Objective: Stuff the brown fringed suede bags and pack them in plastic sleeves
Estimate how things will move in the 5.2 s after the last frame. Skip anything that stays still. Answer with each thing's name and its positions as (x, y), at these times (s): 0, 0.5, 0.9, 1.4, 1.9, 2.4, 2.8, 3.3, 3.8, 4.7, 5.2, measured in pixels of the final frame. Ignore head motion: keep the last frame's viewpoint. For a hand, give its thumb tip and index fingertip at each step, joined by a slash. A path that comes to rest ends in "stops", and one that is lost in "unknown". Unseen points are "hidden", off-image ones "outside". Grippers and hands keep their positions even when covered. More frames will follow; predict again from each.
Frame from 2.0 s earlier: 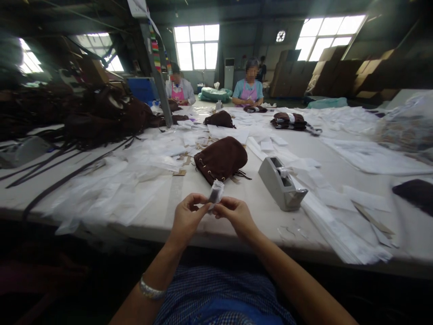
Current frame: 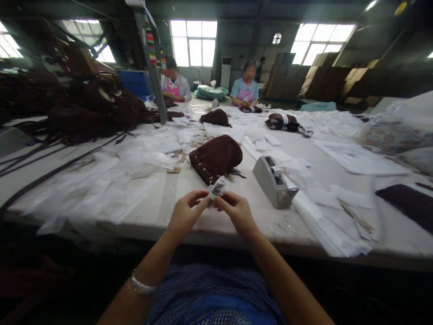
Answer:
coiled strap wrapped in plastic: (217, 189) (220, 189) (215, 192) (214, 193) (216, 191) (216, 192) (216, 193) (219, 194) (217, 192) (248, 177) (250, 180)
piece of clear tape: hidden hidden hidden (299, 183) (273, 204) (216, 199) (218, 196) hidden hidden hidden hidden
left hand: (210, 199)/(210, 195) (218, 202)/(213, 196) (216, 204)/(210, 199) (214, 206)/(209, 199) (215, 202)/(211, 194) (215, 205)/(212, 197) (216, 205)/(214, 197) (219, 207)/(212, 192) (218, 205)/(211, 197) (195, 155)/(194, 151) (250, 190)/(253, 182)
right hand: (215, 199)/(213, 201) (222, 201)/(217, 199) (288, 179)/(289, 182) (304, 184)/(300, 187) (272, 207)/(270, 209) (217, 201)/(218, 207) (222, 203)/(216, 202) (223, 201)/(221, 194) (216, 200)/(221, 191) (230, 169)/(230, 163) (262, 189)/(259, 183)

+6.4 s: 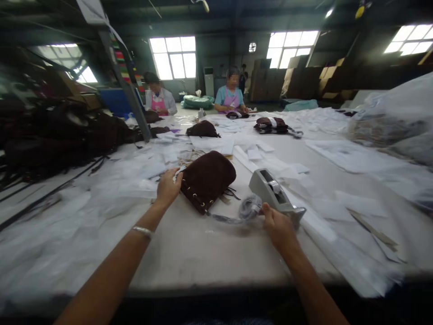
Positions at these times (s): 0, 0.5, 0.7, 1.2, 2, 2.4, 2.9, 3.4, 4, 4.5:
brown suede drawstring bag: (208, 180) (227, 194) (218, 200) (219, 198) (224, 196) stops
left hand: (185, 175)/(185, 171) (193, 204)/(195, 196) (181, 188)/(182, 190) (181, 169)/(185, 172) (71, 311)/(94, 274) outside outside/(147, 306) (116, 243)/(124, 240) (113, 214)/(111, 218) (106, 199)/(106, 195)
right hand: (263, 205)/(260, 216) (226, 225)/(222, 202) (242, 233)/(225, 213) (244, 236)/(228, 214) (140, 303)/(128, 268) (139, 304)/(133, 305) outside (143, 266)/(145, 271) (147, 258)/(152, 266) (146, 257)/(153, 267)

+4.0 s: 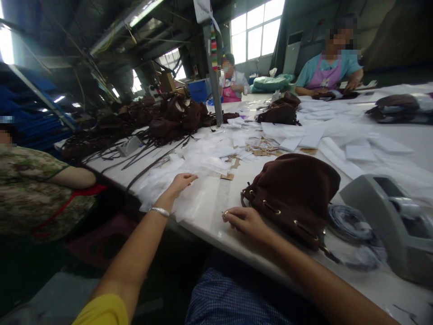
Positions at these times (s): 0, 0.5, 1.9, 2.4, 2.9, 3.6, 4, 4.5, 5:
narrow clear plastic sleeve: hidden hidden hidden (172, 161) (162, 157) (180, 215) (195, 248) (187, 233) (191, 240)
left hand: (200, 177)/(197, 179) (198, 165)/(197, 162) (171, 161)/(170, 161) (170, 165)/(170, 165) (162, 155)/(162, 158) (170, 198)/(179, 194) (201, 253)/(222, 244) (195, 244)/(199, 237) (201, 239)/(199, 227)

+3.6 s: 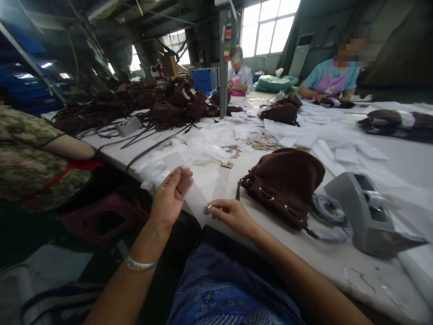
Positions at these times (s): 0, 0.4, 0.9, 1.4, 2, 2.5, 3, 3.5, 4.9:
narrow clear plastic sleeve: (187, 188) (197, 217) (191, 205) (194, 211) (190, 206) (191, 206) (192, 206) (195, 208) (190, 211)
left hand: (180, 171)/(187, 170) (203, 221)/(221, 217) (198, 213)/(201, 209) (204, 209)/(201, 202) (199, 206)/(193, 197) (201, 200)/(198, 200) (205, 201)/(201, 199) (210, 206)/(204, 197) (202, 211)/(198, 204)
right hand: (208, 208)/(203, 211) (210, 205)/(208, 209) (206, 212)/(204, 212) (206, 215)/(206, 213) (214, 210)/(214, 212) (212, 214)/(212, 217) (212, 212)/(211, 215) (215, 211)/(217, 201) (213, 216)/(209, 205)

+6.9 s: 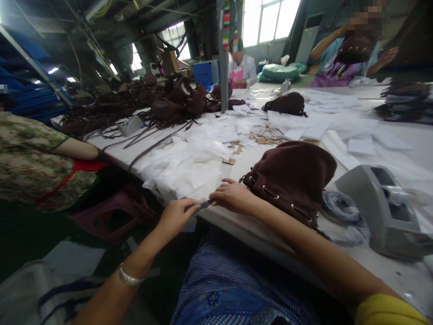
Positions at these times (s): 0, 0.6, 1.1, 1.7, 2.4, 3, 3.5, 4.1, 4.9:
narrow clear plastic sleeve: (196, 212) (204, 214) (220, 199) (222, 201) (222, 211) (206, 213) (209, 215) (217, 214) (221, 221)
left hand: (201, 206)/(203, 206) (220, 196)/(222, 198) (232, 189)/(231, 194) (236, 184)/(236, 188) (219, 223)/(222, 215) (206, 218)/(208, 209) (203, 221)/(204, 212) (205, 235)/(203, 229) (210, 254)/(210, 253)
right hand: (214, 202)/(213, 201) (230, 191)/(221, 186) (232, 189)/(220, 181) (240, 186)/(239, 185) (239, 183)/(238, 183) (222, 207)/(217, 205) (224, 206)/(220, 206) (210, 244)/(209, 231) (220, 256)/(226, 239)

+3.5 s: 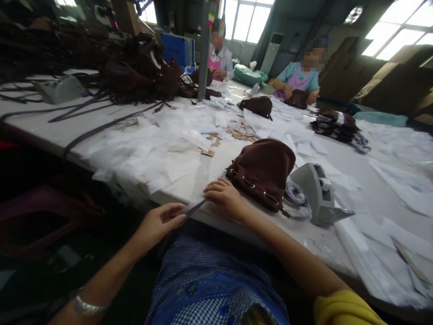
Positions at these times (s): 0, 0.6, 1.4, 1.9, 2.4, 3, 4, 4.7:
narrow clear plastic sleeve: (191, 209) (201, 207) (206, 214) (213, 220) (217, 217) (211, 208) (207, 193) (209, 195)
left hand: (185, 216)/(185, 207) (190, 230)/(184, 225) (197, 249)/(194, 248) (213, 260)/(207, 252) (206, 231)/(210, 221) (205, 215)/(208, 207) (208, 200)/(205, 194) (208, 196)/(206, 195)
right hand: (207, 198)/(203, 199) (196, 239)/(195, 226) (207, 249)/(211, 231) (212, 259)/(215, 249) (227, 247)/(220, 246) (228, 220)/(221, 225) (221, 205)/(215, 197) (216, 201)/(213, 201)

